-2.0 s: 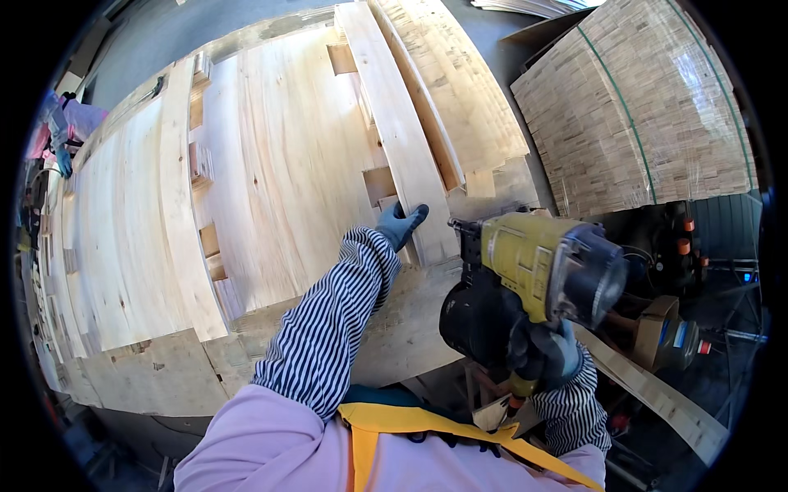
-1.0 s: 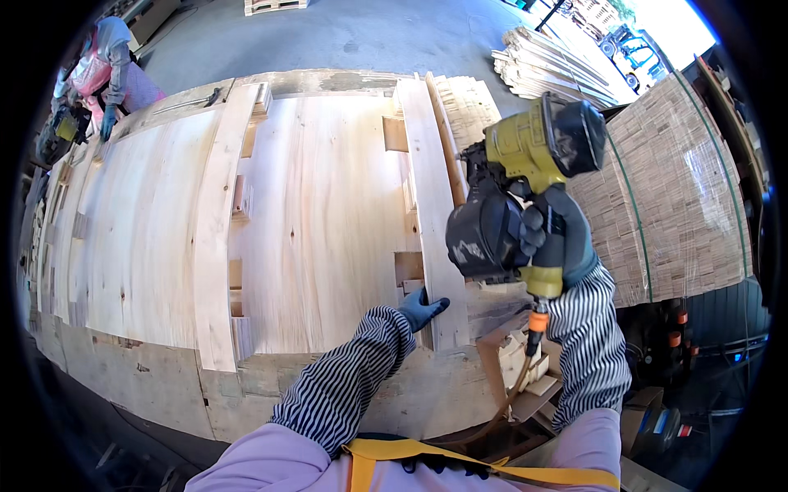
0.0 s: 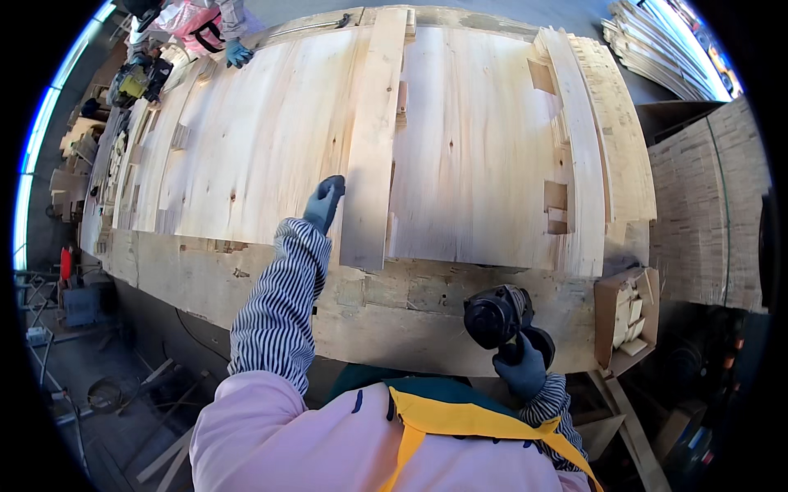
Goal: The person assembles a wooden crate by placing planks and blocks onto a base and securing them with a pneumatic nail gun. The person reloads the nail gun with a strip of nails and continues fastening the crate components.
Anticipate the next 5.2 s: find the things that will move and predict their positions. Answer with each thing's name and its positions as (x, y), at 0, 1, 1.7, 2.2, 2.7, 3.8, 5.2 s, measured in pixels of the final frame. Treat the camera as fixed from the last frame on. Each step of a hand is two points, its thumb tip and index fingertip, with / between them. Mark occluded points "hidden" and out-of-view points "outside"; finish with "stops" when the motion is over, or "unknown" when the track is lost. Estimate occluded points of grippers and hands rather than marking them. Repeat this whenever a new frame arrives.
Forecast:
yellow and black pneumatic nail gun: (501, 320) (491, 329) (491, 329) (491, 329) (491, 329) (501, 332) (429, 286)
short wooden plank: (374, 129) (386, 132) (381, 134) (384, 121) (387, 115) stops
left hand: (344, 182)/(334, 176) (371, 163)/(372, 162) (367, 165)/(370, 164) (374, 186)/(370, 187) (375, 186)/(373, 188) (388, 187)/(386, 194) (389, 189)/(389, 191)
right hand: (496, 357)/(513, 329) (387, 251)/(406, 234) (395, 256)/(405, 234) (389, 256)/(402, 236) (393, 273)/(415, 254) (493, 357)/(505, 351) (417, 335)/(422, 309)

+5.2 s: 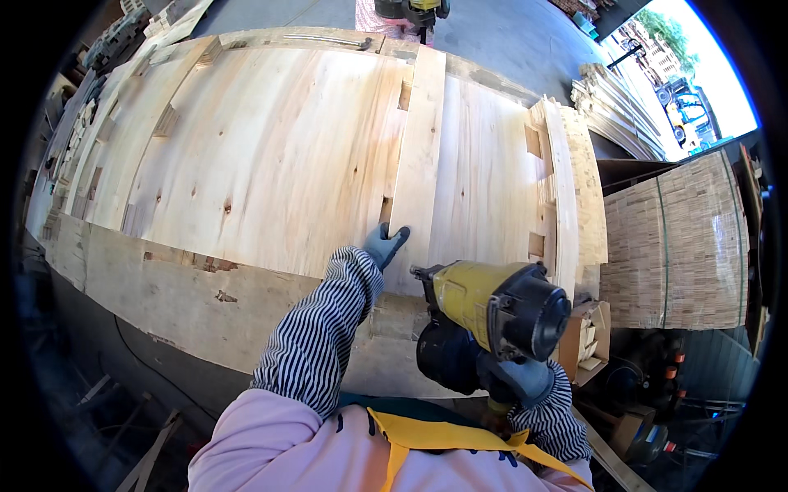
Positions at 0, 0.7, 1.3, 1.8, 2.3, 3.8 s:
yellow and black pneumatic nail gun: (486, 322) (485, 123) (514, 311) (531, 388) (528, 392) (572, 373)
left hand: (408, 230)/(400, 232) (412, 233)/(405, 234) (395, 229)/(388, 229) (561, 315)/(575, 300) (572, 326)/(571, 321) (551, 196)/(547, 169)
right hand: (484, 362)/(479, 342) (494, 128)/(487, 136) (510, 344)/(510, 338) (533, 410)/(527, 399) (535, 413)/(527, 402) (572, 383)/(567, 372)

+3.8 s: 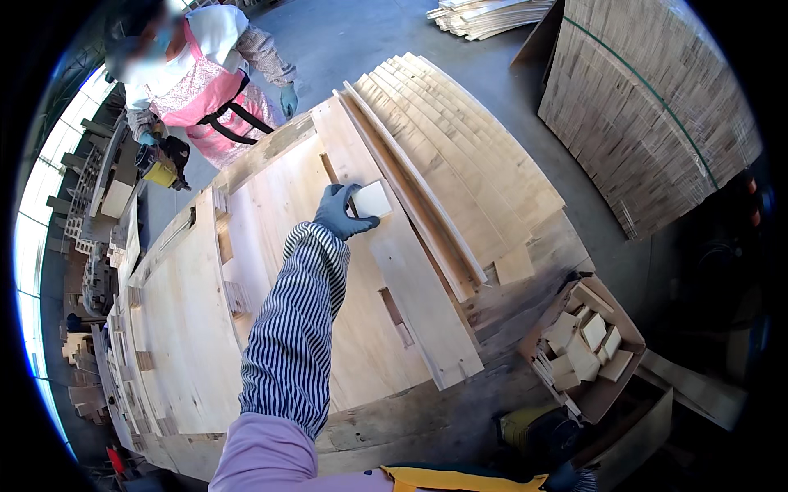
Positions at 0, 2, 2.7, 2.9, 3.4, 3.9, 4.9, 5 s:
yellow and black pneumatic nail gun: (542, 437) (485, 225) (559, 466) (552, 471) (530, 442) (427, 439) (169, 295) (185, 309)
small square wooden block: hidden hidden hidden hidden (206, 302) (223, 296) stops
left hand: (375, 222)/(357, 188) (384, 221)/(364, 184) (570, 335)/(583, 310) (582, 354)/(598, 321) (226, 297)/(197, 292) (232, 314)/(212, 280) (239, 306)/(220, 274) (238, 308)/(219, 276)
right hand: (540, 455)/(539, 434) (495, 286)/(490, 276) outside/(552, 471) (541, 489)/(550, 463) (521, 478)/(528, 456) (426, 468)/(438, 435) (178, 319)/(185, 315) (190, 322)/(198, 317)

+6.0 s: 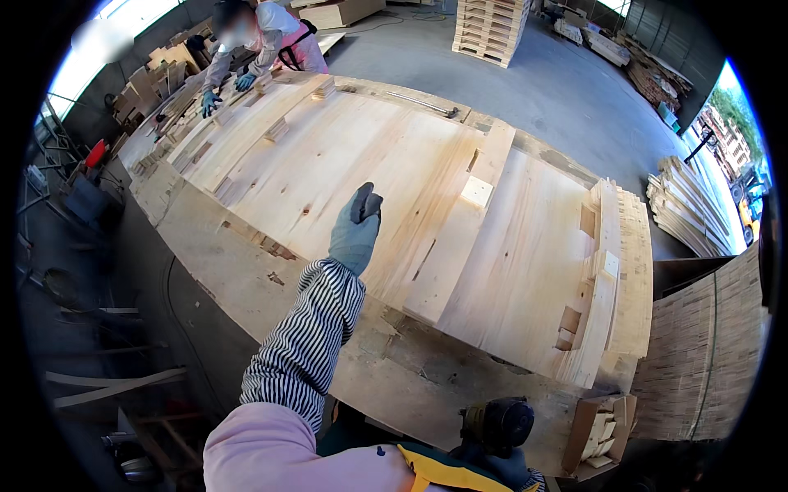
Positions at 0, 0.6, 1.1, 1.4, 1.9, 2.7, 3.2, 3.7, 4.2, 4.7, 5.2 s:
yellow and black pneumatic nail gun: (495, 428) (346, 374) (228, 283) (227, 255) (200, 218) (203, 190) (201, 193) (165, 161) (162, 147) (157, 149) (162, 171)
left hand: (373, 208)/(364, 186) (208, 379)/(212, 360) (188, 337)/(195, 337) (180, 247)/(189, 251) (253, 174)/(258, 184) (257, 182)/(263, 193) (193, 173)/(198, 177) (204, 148)/(208, 157) (202, 146)/(204, 160) (182, 157)/(189, 165) (155, 213)/(159, 220)
right hand: (481, 457)/(481, 441) (338, 417)/(347, 405) (220, 313)/(231, 311) (214, 281)/(225, 279) (179, 231)/(199, 225) (182, 203)/(198, 199) (188, 212)/(195, 200) (154, 171)/(161, 168) (152, 154)/(158, 156) (146, 159)/(152, 157) (151, 182)/(157, 181)

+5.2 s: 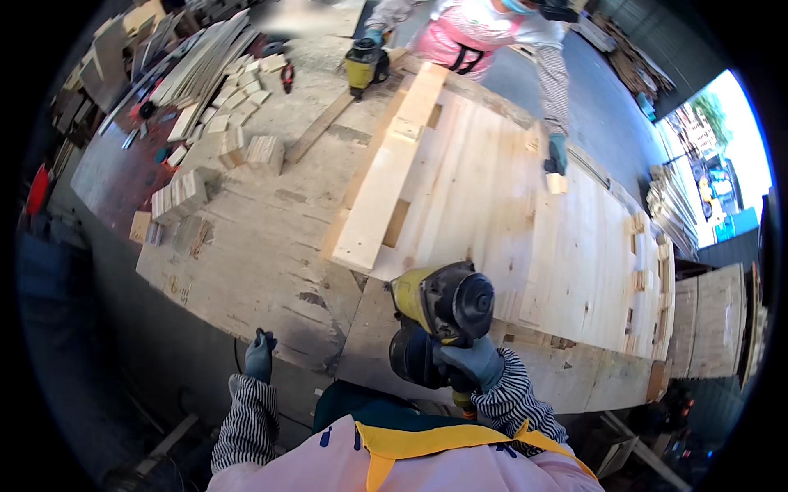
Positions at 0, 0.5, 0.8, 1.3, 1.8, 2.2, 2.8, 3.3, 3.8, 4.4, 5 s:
yellow and black pneumatic nail gun: (438, 317) (531, 442) (564, 463) (613, 442) (643, 392) (635, 378) hidden hidden hidden (650, 385) (650, 385)
bundle of long wooden planks: hidden (664, 467) (664, 467) (664, 467) (664, 467) (664, 467) (664, 467) (665, 467) (684, 448) (719, 405) (729, 391)
left hand: (263, 331)/(275, 337) (441, 397)/(436, 406) (518, 413)/(507, 419) (579, 388)/(567, 388) (580, 402)/(575, 400) (592, 377)/(589, 381) (664, 437)/(671, 431) (668, 473)/(670, 470) (678, 456)/(685, 450) (721, 404)/(726, 398) (737, 385)/(738, 369)
right hand: (438, 354)/(434, 341) (520, 463)/(518, 456) (550, 476)/(545, 479) (604, 457)/(602, 452) (637, 408)/(639, 401) (632, 378)/(632, 377) (615, 457)/(614, 464) (614, 459)/(611, 466) (611, 460)/(609, 467) (622, 454)/(624, 457) (665, 415)/(673, 393)

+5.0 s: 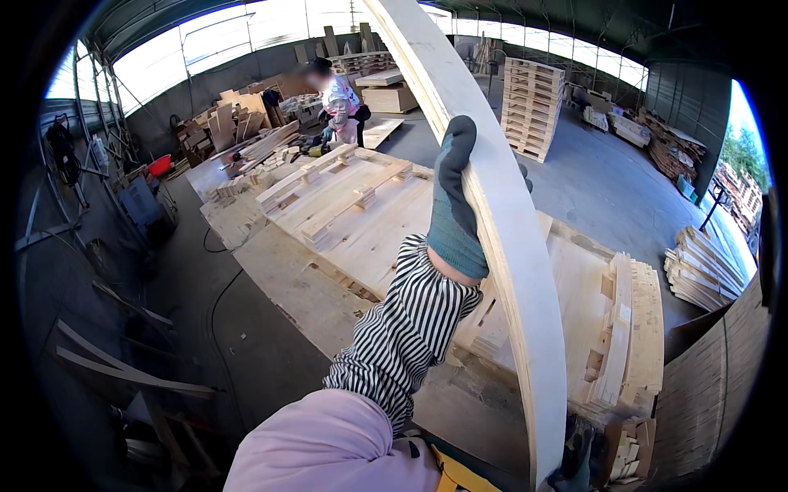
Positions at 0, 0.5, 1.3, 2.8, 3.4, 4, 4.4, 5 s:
bundle of long wooden planks: (492, 184) (350, 216) (360, 271) (410, 319) (460, 342) (482, 309) (452, 307) (399, 275)
left hand: (460, 131)/(487, 133) (333, 196)/(354, 200) (339, 265)/(342, 273) (408, 279)/(404, 275) (351, 260)/(345, 263) (372, 221)/(379, 228) (367, 278)/(370, 289) (384, 265)/(392, 275)
right hand: (543, 476)/(574, 432) (478, 437)/(501, 381) (460, 347)/(478, 316) (475, 273)/(485, 261) (534, 404)/(537, 417) (552, 373)/(550, 374) (543, 391)/(542, 394) (540, 370)/(559, 363)

